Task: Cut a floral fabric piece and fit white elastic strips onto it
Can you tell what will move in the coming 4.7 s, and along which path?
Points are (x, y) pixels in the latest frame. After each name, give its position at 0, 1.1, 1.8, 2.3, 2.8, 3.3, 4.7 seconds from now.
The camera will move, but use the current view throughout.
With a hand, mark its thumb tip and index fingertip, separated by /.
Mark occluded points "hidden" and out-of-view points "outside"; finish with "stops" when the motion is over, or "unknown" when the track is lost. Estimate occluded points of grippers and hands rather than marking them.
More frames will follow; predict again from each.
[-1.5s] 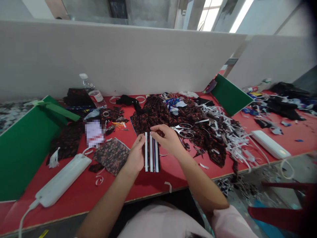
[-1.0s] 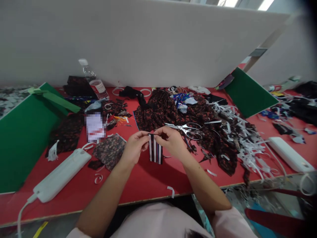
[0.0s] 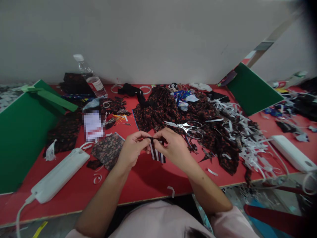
small fabric-covered card with white stripes: (158, 151) (159, 152) (160, 151) (160, 152) (161, 159) (161, 153) (160, 152)
white tape backing strip: (152, 151) (153, 153) (156, 153) (157, 154) (157, 160) (158, 156) (160, 158)
white tape backing strip: (157, 154) (158, 155) (160, 155) (161, 156) (161, 160) (162, 156) hidden
left hand: (151, 140)/(151, 139) (151, 142)/(152, 139) (153, 141)/(152, 140) (153, 141)/(152, 140) (152, 143)/(153, 141) (153, 144)/(152, 140) (156, 146)/(152, 143)

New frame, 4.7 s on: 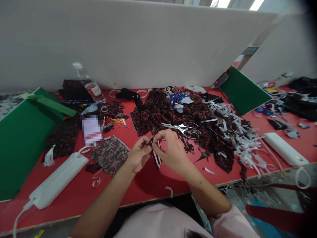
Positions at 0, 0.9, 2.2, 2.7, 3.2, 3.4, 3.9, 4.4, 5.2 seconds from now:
small fabric-covered card with white stripes: (156, 152) (156, 153) (154, 151) (145, 140) (137, 139) (144, 143) (140, 140) (139, 142) (150, 151)
white tape backing strip: (156, 157) (157, 160) (154, 155) (146, 155) (191, 187) (203, 153) (200, 154) stops
white tape backing strip: hidden hidden hidden (144, 138) (137, 139) (144, 143) (139, 140) (139, 142) (151, 152)
left hand: (153, 147)/(149, 144) (154, 148)/(151, 145) (147, 144)/(146, 140) (135, 132)/(143, 127) (125, 129)/(134, 123) (133, 131)/(144, 126) (128, 129)/(139, 125) (127, 129)/(138, 124) (144, 137)/(148, 136)
right hand: (157, 143)/(156, 142) (158, 144)/(156, 142) (151, 141)/(150, 141) (150, 169)/(150, 170) (196, 180)/(196, 183) (210, 148)/(204, 143) (146, 171)/(141, 162) (146, 173)/(142, 161) (157, 135)/(154, 135)

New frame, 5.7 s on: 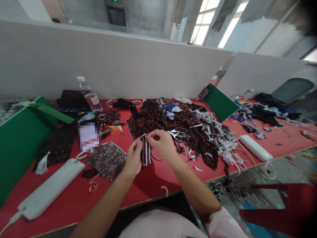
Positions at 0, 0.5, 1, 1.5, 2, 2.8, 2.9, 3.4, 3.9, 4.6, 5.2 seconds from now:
small fabric-covered card with white stripes: (146, 151) (145, 148) (147, 143) (147, 143) (147, 144) (146, 143) (147, 143) (147, 144) (146, 142) (143, 143) (145, 147)
left hand: (141, 141)/(144, 135) (144, 144)/(146, 137) (145, 146)/(147, 138) (145, 147)/(147, 138) (145, 147)/(146, 138) (145, 147)/(146, 137) (147, 147)/(147, 137) (146, 147)/(147, 137) (144, 145)/(145, 137) (142, 146)/(142, 137) (141, 145)/(141, 137)

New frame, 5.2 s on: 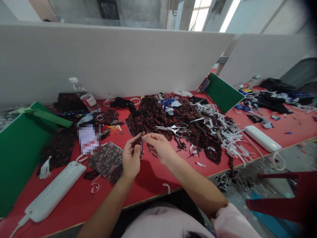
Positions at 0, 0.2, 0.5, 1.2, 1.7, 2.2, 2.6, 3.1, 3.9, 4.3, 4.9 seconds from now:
small fabric-covered card with white stripes: (142, 146) (142, 146) (142, 147) (134, 143) (121, 135) (141, 142) (147, 145) (149, 144) (150, 146) (151, 149) (151, 133)
white tape backing strip: (142, 145) (143, 144) (142, 143) (141, 150) (169, 167) hidden hidden hidden hidden hidden hidden
left hand: (138, 145)/(138, 136) (137, 145)/(138, 137) (136, 144)/(138, 136) (122, 138)/(129, 130) (98, 128)/(114, 120) (127, 130)/(139, 127) (138, 136)/(145, 136) unknown
right hand: (143, 137)/(146, 141) (143, 137)/(145, 141) (142, 142)/(146, 146) (147, 156)/(148, 158) (172, 166)/(174, 170) (200, 133)/(196, 130) (153, 133)/(151, 134) (155, 134)/(154, 136) (157, 134)/(156, 137) (155, 135)/(154, 133) (164, 132)/(165, 134)

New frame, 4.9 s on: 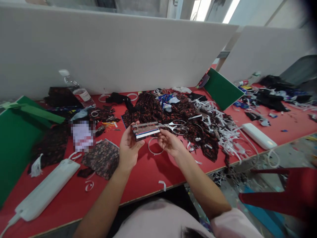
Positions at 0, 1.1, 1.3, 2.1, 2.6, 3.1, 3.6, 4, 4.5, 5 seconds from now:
small fabric-covered card with white stripes: (147, 130) (148, 143) (148, 143) (150, 144) (151, 144) (151, 144) (152, 146) (151, 142) (152, 143) (155, 150)
left hand: (145, 140)/(133, 124) (145, 145)/(143, 138) (145, 146)/(143, 142) (147, 147)/(145, 144) (149, 148)/(146, 145) (148, 148)/(146, 146) (147, 145)/(144, 142) (150, 146)/(148, 142) (152, 146)/(149, 142) (145, 139)/(142, 139)
right hand: (160, 130)/(161, 131) (150, 139)/(148, 141) (150, 139)/(149, 142) (153, 140)/(151, 143) (155, 140)/(155, 144) (155, 140)/(154, 143) (153, 139)/(151, 142) (155, 139)/(153, 141) (157, 138)/(154, 141) (149, 134)/(147, 136)

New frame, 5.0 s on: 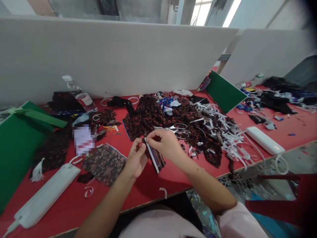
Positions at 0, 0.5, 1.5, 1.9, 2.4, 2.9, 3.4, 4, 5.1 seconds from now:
small fabric-covered card with white stripes: (155, 155) (149, 150) (149, 148) (145, 145) (150, 151) (148, 148) (150, 150) (148, 145) (147, 143)
left hand: (145, 144)/(142, 144) (145, 148)/(141, 146) (145, 147)/(142, 145) (147, 148)/(145, 145) (143, 146)/(140, 146) (146, 149)/(142, 147) (146, 149)/(143, 147) (149, 149)/(146, 146) (150, 152)/(144, 134)
right hand: (149, 139)/(147, 141) (148, 141)/(146, 144) (148, 140)/(146, 144) (151, 142)/(148, 144) (147, 141)/(144, 142) (150, 143)/(148, 146) (152, 143)/(149, 146) (153, 143)/(151, 146) (151, 148)/(149, 151)

